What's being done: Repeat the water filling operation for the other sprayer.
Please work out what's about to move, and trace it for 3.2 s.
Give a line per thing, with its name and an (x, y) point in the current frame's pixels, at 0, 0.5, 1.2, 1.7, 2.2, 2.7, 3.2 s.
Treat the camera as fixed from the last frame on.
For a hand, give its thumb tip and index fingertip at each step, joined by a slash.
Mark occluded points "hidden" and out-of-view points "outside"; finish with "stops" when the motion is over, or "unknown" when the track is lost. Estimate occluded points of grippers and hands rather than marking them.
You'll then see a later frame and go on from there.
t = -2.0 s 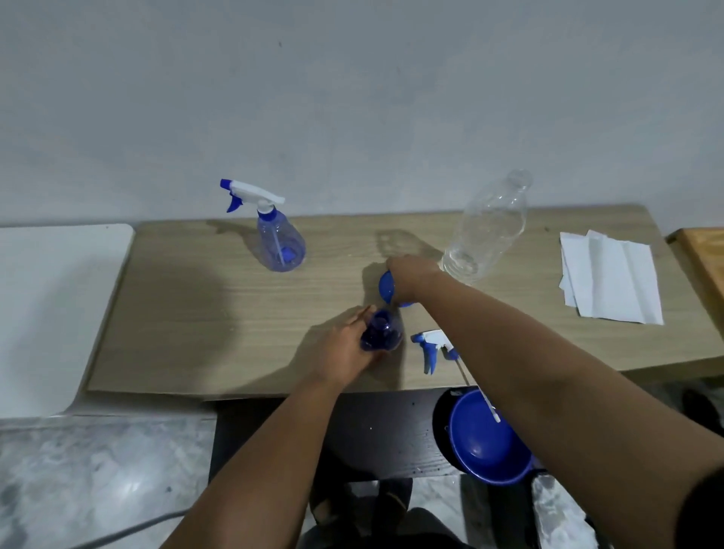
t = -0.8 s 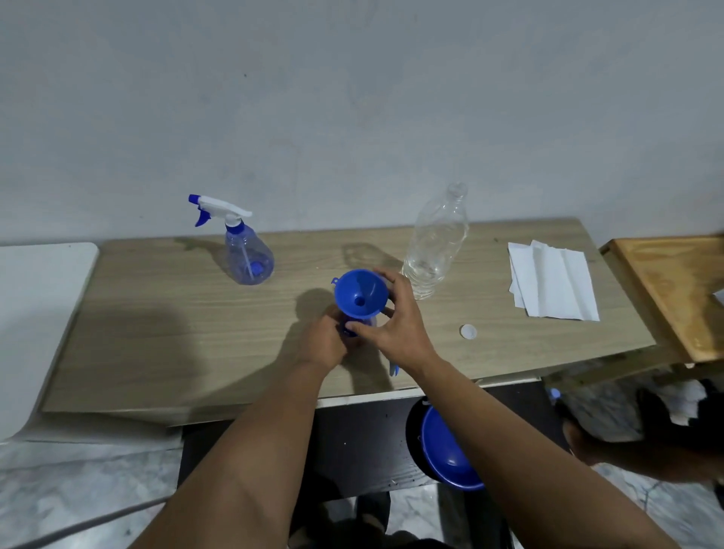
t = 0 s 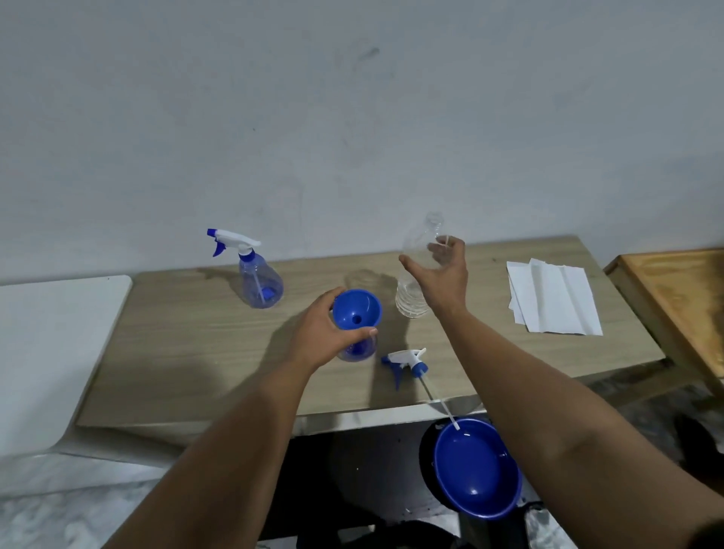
clear plastic water bottle: (422, 266) (422, 268) (447, 358) (448, 360) (447, 360) (446, 360) (445, 340)
left hand: (378, 333)/(345, 287) (373, 338)/(351, 298) (372, 338)/(354, 303) (373, 337)/(349, 297) (373, 337)/(345, 295) (372, 336)/(345, 293) (366, 348)/(321, 288)
right hand: (401, 258)/(436, 242) (394, 259)/(423, 212) (400, 352)/(403, 313) (399, 363)/(402, 317) (400, 361)/(405, 322) (400, 361)/(405, 323) (411, 321)/(422, 283)

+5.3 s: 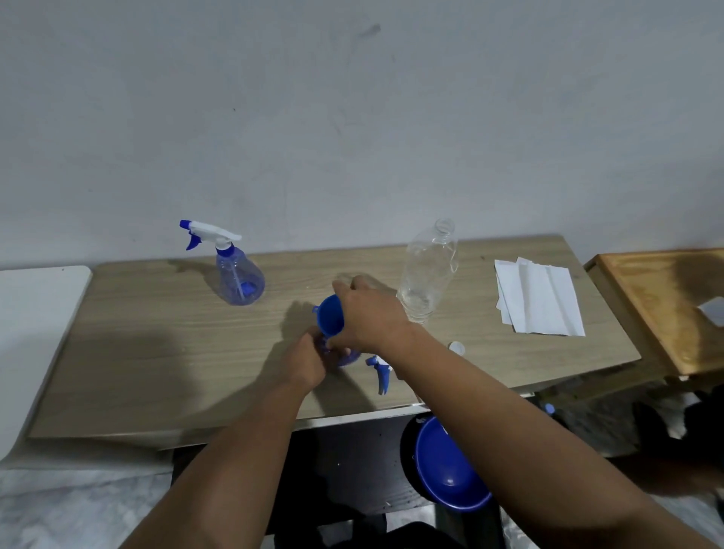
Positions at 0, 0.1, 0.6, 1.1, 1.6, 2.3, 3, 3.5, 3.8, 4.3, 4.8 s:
blue plastic funnel: (333, 316) (331, 315) (363, 288) (350, 304) stops
dark blue round spray bottle: (343, 353) (342, 354) (343, 340) (337, 346) (339, 348) (337, 362) (338, 360) (340, 367) (338, 366) (337, 370) (336, 372)
white and light blue trigger spray head: (380, 368) (380, 368) (380, 368) (380, 368) (385, 363) (372, 273) (336, 291) (338, 334) (334, 325) (331, 338) (335, 341)
left hand: (323, 353)/(331, 342) (332, 346)/(339, 343) (347, 356)/(343, 331) (342, 358)/(335, 335) (340, 361)/(334, 335) (342, 377)/(335, 353) (340, 374)/(333, 343) (336, 373)/(329, 362) (335, 374)/(326, 368) (333, 376)/(329, 370) (322, 377)/(323, 370)
right hand: (332, 345)/(340, 293) (335, 345)/(341, 302) (349, 307)/(367, 271) (340, 318)/(362, 299) (400, 362)/(407, 355) (370, 298)/(374, 295) (339, 313)/(338, 295) (339, 355)/(339, 335) (334, 345)/(335, 329) (331, 359)/(339, 338) (328, 364)/(341, 327)

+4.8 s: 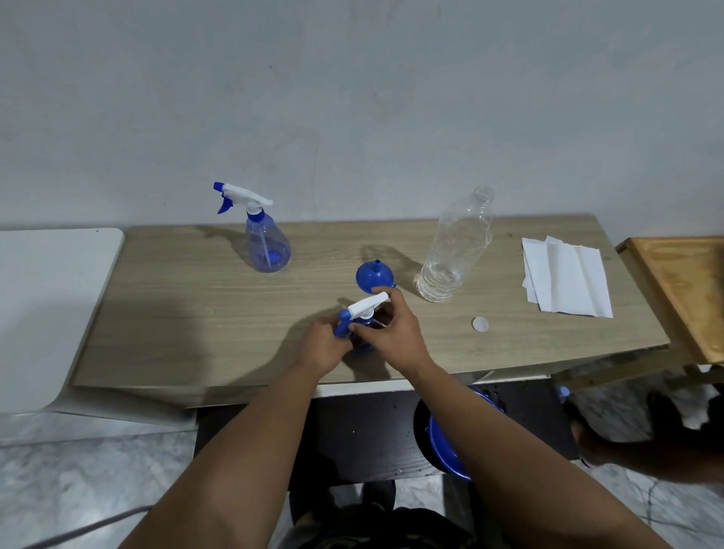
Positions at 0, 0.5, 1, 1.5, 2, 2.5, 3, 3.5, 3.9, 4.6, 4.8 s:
dark blue round spray bottle: (361, 340) (357, 337) (357, 334) (355, 333) (353, 333) (354, 333) (354, 333) (367, 360) (363, 396) (336, 424) (332, 423)
white and light blue trigger spray head: (362, 309) (351, 307) (357, 301) (364, 301) (366, 303) (368, 305) (369, 304) (381, 312) (343, 327) (270, 368) (265, 365)
left hand: (348, 343)/(349, 337) (352, 344)/(358, 325) (353, 343)/(358, 324) (355, 344)/(361, 317) (357, 341)/(361, 318) (349, 342)/(354, 326) (344, 342)/(349, 333) (364, 373)/(351, 341) (289, 356)/(278, 329) (231, 379)/(195, 343) (226, 374)/(190, 339)
right hand: (355, 330)/(369, 295) (349, 330)/(372, 309) (362, 324)/(365, 308) (349, 328)/(370, 311) (355, 326)/(368, 304) (354, 327)/(369, 315) (351, 326)/(365, 315) (368, 322)/(369, 298) (331, 340)/(329, 342) (254, 381)/(277, 388) (249, 379)/(271, 386)

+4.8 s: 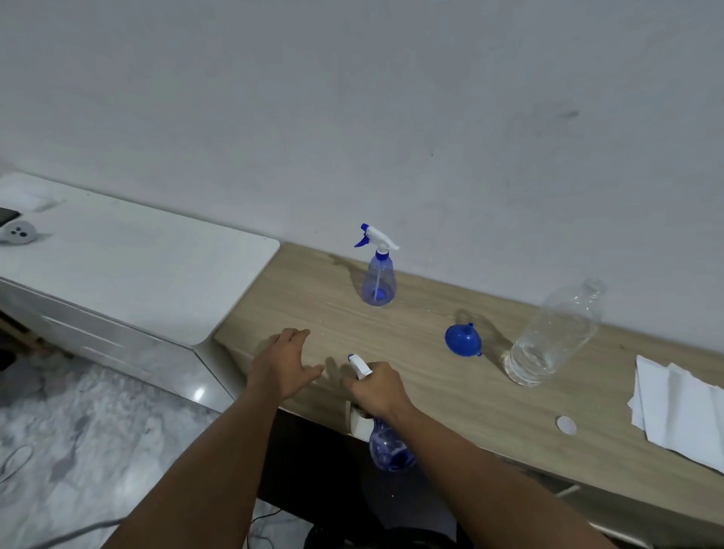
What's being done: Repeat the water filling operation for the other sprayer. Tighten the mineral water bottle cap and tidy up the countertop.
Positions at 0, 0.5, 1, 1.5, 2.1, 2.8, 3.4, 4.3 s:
dark blue round spray bottle: (391, 448) (365, 392) (318, 272) (327, 276) (334, 275) stops
white and light blue trigger spray head: (360, 366) (347, 319) (314, 222) (323, 240) stops
small white bottle cap: (566, 424) (566, 424) (566, 424) (566, 424) (566, 424) (566, 423) (580, 377) (607, 282)
left hand: (323, 366)/(307, 330) (325, 363)/(314, 323) (319, 284)/(315, 267) (317, 281)/(320, 268) (342, 305)/(337, 300) (586, 362)/(544, 293) (589, 346)/(561, 305) (592, 343)/(554, 304)
right hand: (341, 375)/(354, 389) (335, 326)/(343, 344) (298, 236)/(313, 228) (325, 259)/(329, 252) (372, 307)/(371, 299) (567, 428)/(572, 408) (610, 343)/(605, 337) (583, 286)/(590, 273)

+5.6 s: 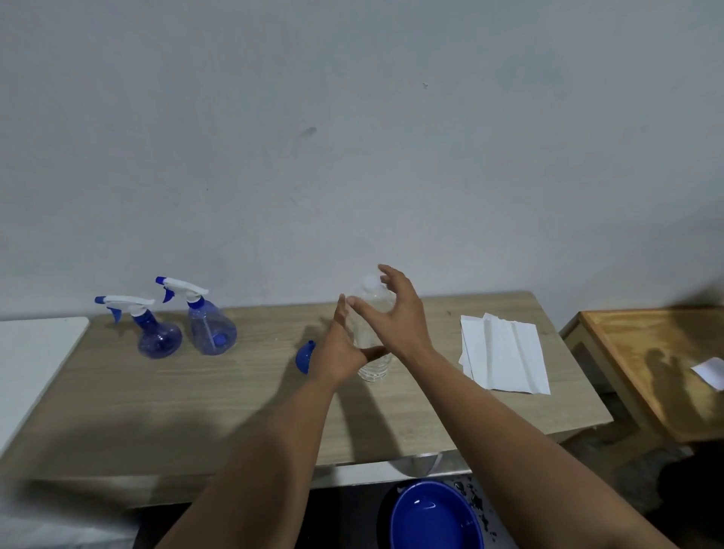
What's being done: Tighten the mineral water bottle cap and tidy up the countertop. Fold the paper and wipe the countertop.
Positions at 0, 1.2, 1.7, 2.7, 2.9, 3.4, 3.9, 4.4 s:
blue plastic funnel: (305, 358) (318, 312) stops
clear plastic water bottle: (372, 327) (346, 267) stops
small white bottle cap: (372, 281) (341, 223) stops
left hand: (394, 348)/(343, 297) (321, 326)/(302, 307) (375, 347)/(368, 322) (491, 366)/(478, 346) (487, 366)/(480, 350) (502, 359)/(489, 357) (510, 346)/(505, 349) (503, 352)/(505, 340)
right hand: (350, 300)/(377, 271) (332, 303)/(356, 284) (422, 349)/(451, 334) (532, 378)/(532, 368) (526, 381)/(525, 372) (510, 383)/(512, 374) (527, 381)/(526, 368) (542, 377)/(539, 370)

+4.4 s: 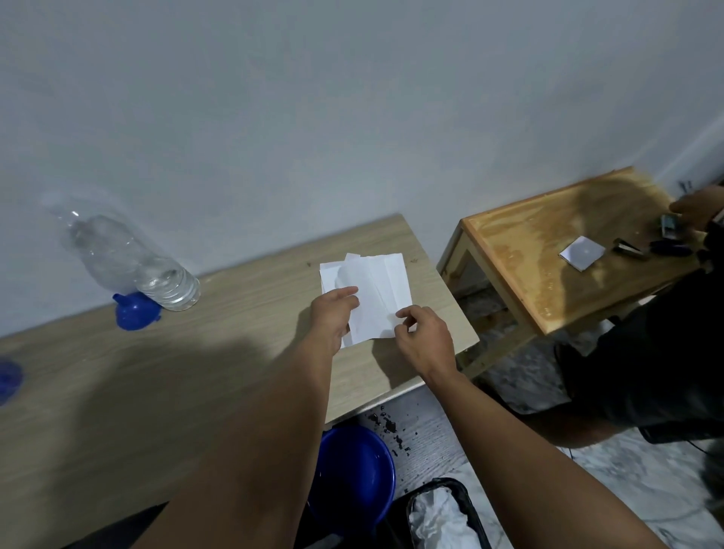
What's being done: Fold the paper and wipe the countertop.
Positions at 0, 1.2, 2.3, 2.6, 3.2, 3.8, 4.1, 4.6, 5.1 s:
white paper towel sheet: (366, 297) (129, 336) outside outside outside (28, 453) (98, 399) (163, 363) (222, 332)
left hand: (357, 305)/(359, 290) (37, 379)/(51, 350) outside outside outside outside (72, 411)/(66, 379) (142, 372)/(138, 341) (205, 343)/(200, 315)
right hand: (400, 323)/(399, 314) (178, 336)/(178, 312) outside outside outside (20, 456)/(45, 405) (90, 402)/(106, 359) (159, 366)/(176, 328) (219, 335)/(230, 301)

